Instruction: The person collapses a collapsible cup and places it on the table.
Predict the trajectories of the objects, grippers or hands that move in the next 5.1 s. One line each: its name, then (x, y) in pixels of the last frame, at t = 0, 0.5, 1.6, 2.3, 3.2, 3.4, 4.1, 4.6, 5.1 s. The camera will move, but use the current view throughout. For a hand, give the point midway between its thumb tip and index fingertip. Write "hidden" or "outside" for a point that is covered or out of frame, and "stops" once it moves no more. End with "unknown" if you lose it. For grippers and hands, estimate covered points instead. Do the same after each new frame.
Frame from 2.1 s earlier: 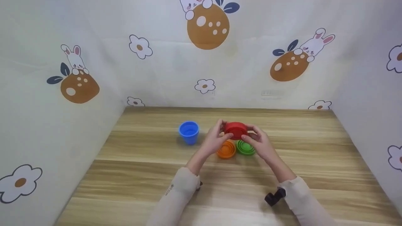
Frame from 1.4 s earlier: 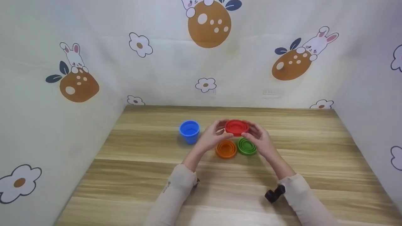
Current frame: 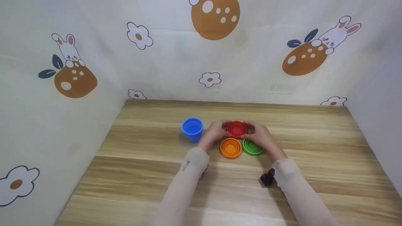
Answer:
blue collapsible cup: (193, 129) (193, 129) (193, 129) (195, 130) (226, 141) (230, 142) (236, 135) (234, 132) (239, 139)
left hand: (229, 129) (228, 126) (193, 110) (188, 127) (221, 136) (224, 138) (229, 131) (226, 131) (231, 135)
right hand: (240, 131) (241, 128) (213, 125) (199, 130) (228, 135) (233, 137) (239, 131) (240, 132) (241, 134)

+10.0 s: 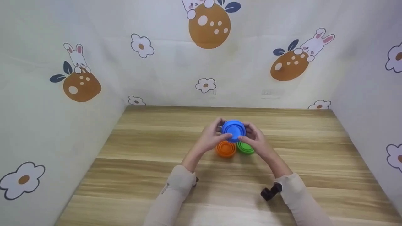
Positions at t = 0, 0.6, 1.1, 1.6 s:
blue collapsible cup: (234, 131) (233, 128) (228, 129) (216, 129)
left hand: (229, 131) (224, 129) (217, 128) (208, 129)
right hand: (236, 132) (238, 131) (232, 130) (220, 132)

